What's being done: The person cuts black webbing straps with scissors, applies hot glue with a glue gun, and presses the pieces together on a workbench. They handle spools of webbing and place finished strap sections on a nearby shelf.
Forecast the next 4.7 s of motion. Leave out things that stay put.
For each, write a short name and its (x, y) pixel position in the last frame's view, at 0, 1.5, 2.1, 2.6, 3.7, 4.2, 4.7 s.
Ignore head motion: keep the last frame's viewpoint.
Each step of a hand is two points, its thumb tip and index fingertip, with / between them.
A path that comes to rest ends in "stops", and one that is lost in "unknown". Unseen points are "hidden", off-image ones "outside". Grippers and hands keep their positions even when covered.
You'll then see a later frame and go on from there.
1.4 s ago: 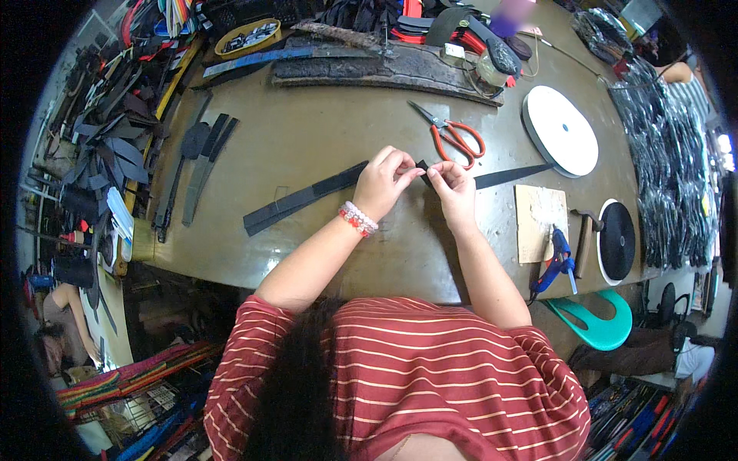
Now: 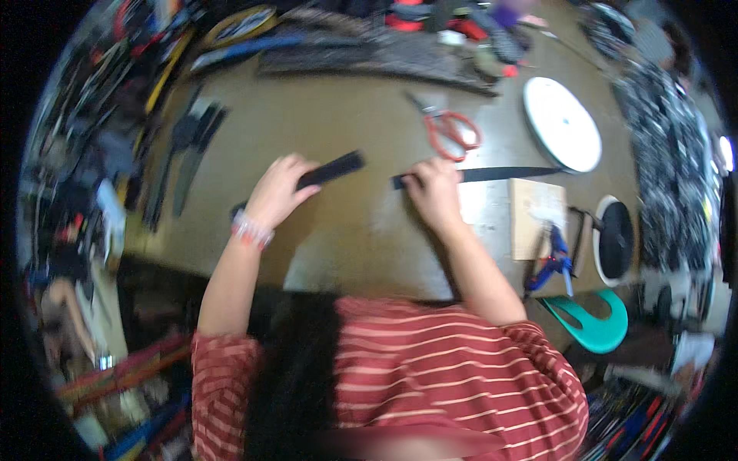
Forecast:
orange-handled scissors: (443, 126) (443, 126) (443, 126) (443, 126) (443, 126) (436, 119) (493, 301)
black velcro strap: (306, 179) (289, 158) stops
black velcro strap: (309, 183) (355, 201) (356, 204) stops
long black webbing tape: (484, 174) (486, 199) (486, 200) (500, 193) (502, 189) (468, 193) (478, 198)
left hand: (314, 187)/(311, 166) (372, 229)/(381, 211) (370, 232)/(384, 209) (371, 230)/(392, 204) (442, 213)/(441, 202) (439, 209)/(430, 207) (447, 217)/(442, 223)
right hand: (407, 183)/(408, 177) (419, 206)/(427, 204) (421, 206)/(429, 205) (444, 215)/(452, 209) (456, 218)/(457, 203) (444, 134)/(456, 128) (473, 314)/(480, 302)

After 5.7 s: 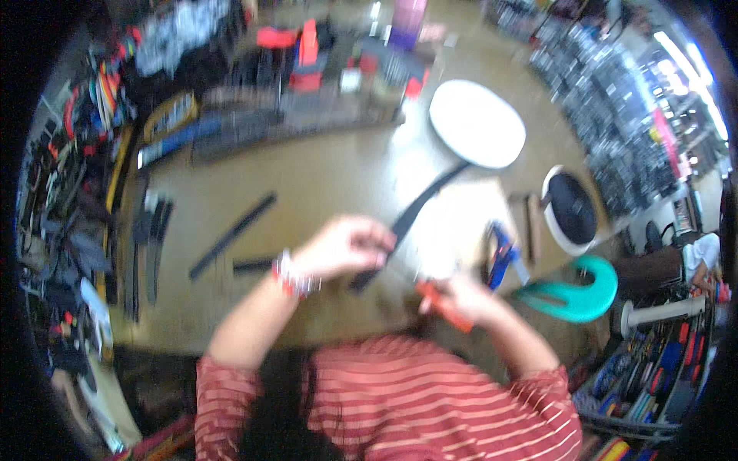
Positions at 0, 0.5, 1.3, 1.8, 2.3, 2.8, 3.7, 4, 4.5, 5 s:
orange-handled scissors: (431, 295) (429, 292) (438, 240) (430, 258) (430, 259) (446, 239) (433, 266) stops
long black webbing tape: (411, 214) (414, 215) (424, 209) (419, 214) (421, 215) (427, 219) (422, 202) stops
short black webbing piece: hidden hidden (400, 249) (397, 254) (394, 257) (391, 259) (375, 243) stops
left hand: (383, 264)/(391, 246) (385, 266)/(394, 249) (377, 260)/(382, 252) (373, 259)/(379, 254) (377, 268)/(378, 259) (375, 265)/(375, 258) (383, 228)/(384, 230) stops
right hand: (421, 304)/(420, 302) (415, 301)/(426, 293) (402, 258)/(417, 246) (393, 263)/(410, 253) (391, 265)/(408, 258) (407, 247)/(427, 243) (423, 274)/(418, 285) (420, 274)/(424, 285) (421, 271)/(426, 284) (428, 271)/(432, 283)

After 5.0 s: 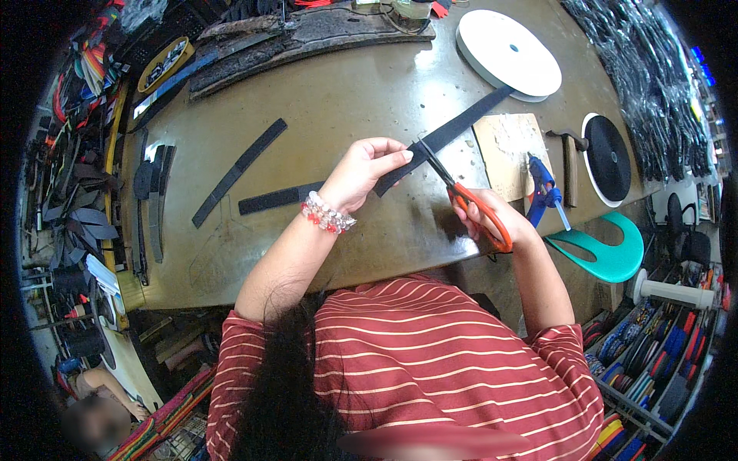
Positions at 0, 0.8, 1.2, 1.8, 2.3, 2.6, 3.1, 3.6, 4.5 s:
orange-handled scissors: (466, 198) (441, 219) (426, 209) (416, 130) (430, 88) stops
black velcro strap: (238, 168) (238, 168) (238, 168) (221, 159) (207, 163) (207, 165) (272, 132) (322, 187) (322, 186)
black velcro strap: (302, 192) (302, 192) (291, 201) (284, 198) (284, 198) (291, 207) (327, 216) stops
long black webbing tape: (454, 127) (443, 114) (439, 78) (441, 60) stops
short black webbing piece: (397, 173) (346, 112) (315, 102) stops
short black webbing piece: hidden (347, 115) (317, 106) stops
left hand: (408, 156)/(411, 157) (351, 104)/(347, 98) (312, 190)/(314, 182) (221, 163)/(219, 153) (198, 188)/(200, 180) (227, 165)/(224, 154) (244, 137)/(264, 134) (346, 217)/(336, 171) (356, 343)/(398, 309)
right hand: (460, 205)/(463, 219) (451, 231)/(466, 219) (405, 101)/(406, 89) (429, 147)/(429, 129) (387, 151)/(377, 139) (367, 188)/(352, 181) (441, 173)/(437, 160) (434, 191)/(432, 180) (465, 221)/(475, 221)

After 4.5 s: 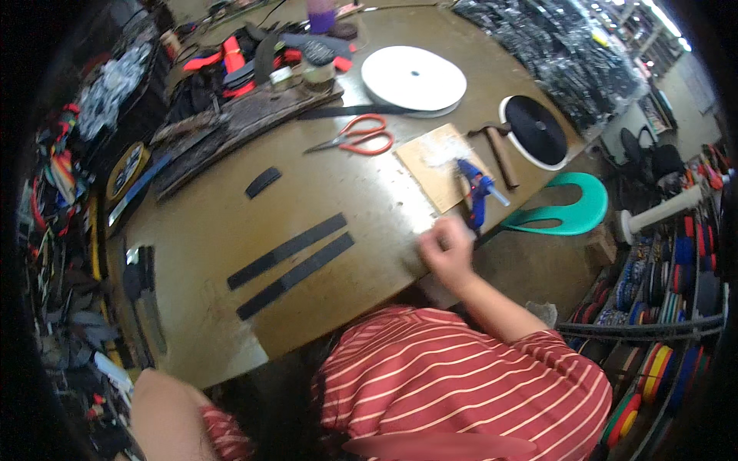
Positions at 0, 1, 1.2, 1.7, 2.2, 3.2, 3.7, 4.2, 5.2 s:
blue glue gun: (476, 188) (369, 197) (351, 203) (361, 226) (374, 234) (479, 183) stops
short black webbing piece: (263, 181) (263, 181) (263, 181) (263, 181) (263, 181) (308, 198) (325, 229) (323, 231) (330, 223)
left hand: (340, 359)/(361, 316) (255, 300)/(258, 297) (303, 250)/(302, 242) (310, 251)/(306, 246) (312, 253)/(303, 244) (295, 213)/(284, 198) (303, 257)/(306, 242) (306, 264)/(311, 247) (264, 188)/(253, 187)
right hand: (419, 239)/(428, 236) (368, 218)/(382, 199) (348, 224)/(369, 205) (369, 241)/(380, 217) (381, 251)/(394, 227) (326, 210)/(320, 196) (346, 229)/(340, 220) (347, 232)/(341, 223) (346, 211)/(339, 198)

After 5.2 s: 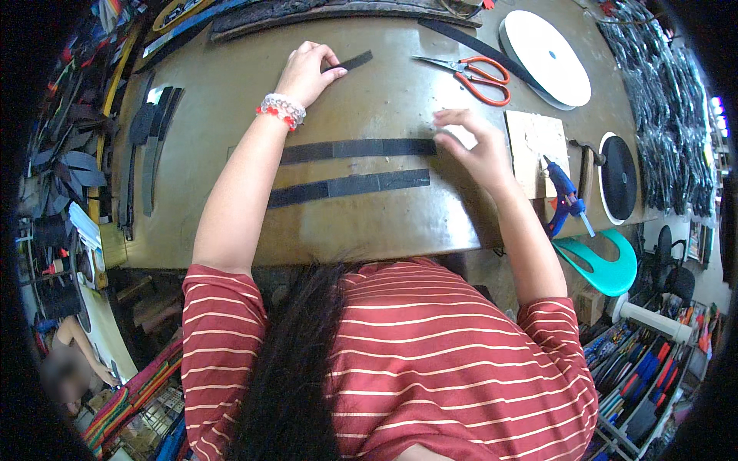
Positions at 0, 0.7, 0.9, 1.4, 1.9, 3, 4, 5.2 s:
black velcro strap: (345, 186) (345, 186) (345, 186) (345, 186) (348, 184) (217, 96) stops
long black webbing tape: (479, 46) (479, 46) (479, 46) (479, 46) (479, 46) (479, 46) (479, 46) (492, 57)
short black webbing piece: (351, 62) (405, 178) (402, 178) (398, 178) (403, 178) hidden hidden hidden
green and black velcro strap: (152, 146) (152, 146) (152, 146) (152, 146) (152, 146) (150, 150) (363, 145) (363, 179)
green and black velcro strap: (159, 144) (159, 144) (159, 144) (159, 144) (159, 144) (156, 146) (361, 137) (360, 145)
left hand: (347, 72)/(334, 65) (363, 181)/(365, 171) (354, 203)/(364, 191) (361, 202)/(372, 187) (380, 192)/(378, 175) (185, 108)/(175, 99) (374, 196)/(384, 176) (386, 194)/(386, 145)
right hand: (434, 142)/(433, 125) (416, 191)/(417, 175) (414, 192)/(415, 177) (413, 192)/(413, 177) (437, 187)/(427, 173) (486, 181)/(482, 176) (423, 144)/(420, 132) (449, 36)/(459, 26)

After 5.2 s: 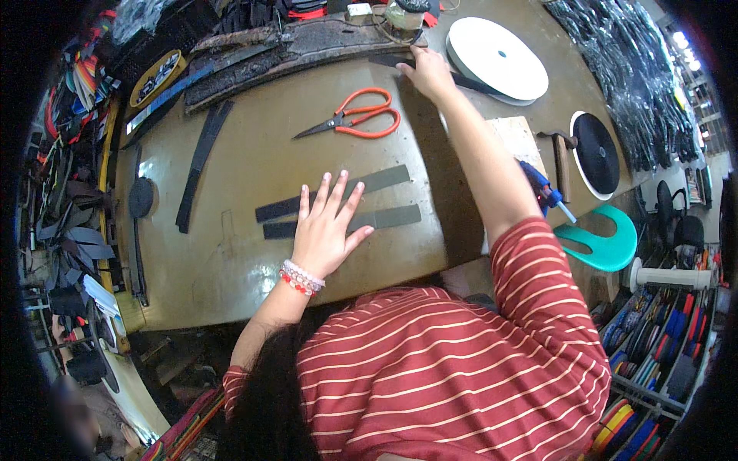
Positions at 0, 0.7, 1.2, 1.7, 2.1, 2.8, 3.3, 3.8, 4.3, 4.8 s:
orange-handled scissors: (352, 118) (352, 118) (352, 118) (352, 118) (352, 118) (341, 107) (482, 222) (465, 210) (475, 212) (466, 195)
long black webbing tape: (444, 74) (461, 148) (460, 148) (465, 149) (465, 146) (425, 150) (439, 145) (439, 144) (449, 144) (457, 131)
green and black velcro strap: (333, 194) (301, 212) stops
left hand: (370, 230)/(361, 185) (368, 219)/(362, 197) (366, 209)/(368, 184) (367, 207)/(366, 186) (398, 172)/(394, 157) (408, 170)/(400, 174) (420, 169)/(418, 176) (417, 174)/(416, 163) (427, 184)/(438, 165) (427, 181)/(432, 163)
right hand: (400, 64)/(408, 52) (399, 168)/(408, 163) (403, 169)/(410, 162) (417, 172)/(425, 161) (423, 169)/(424, 162) (362, 96)/(353, 80) (465, 233)/(468, 234) (451, 223)/(464, 226) (463, 229)/(481, 228) (423, 220)/(444, 211)

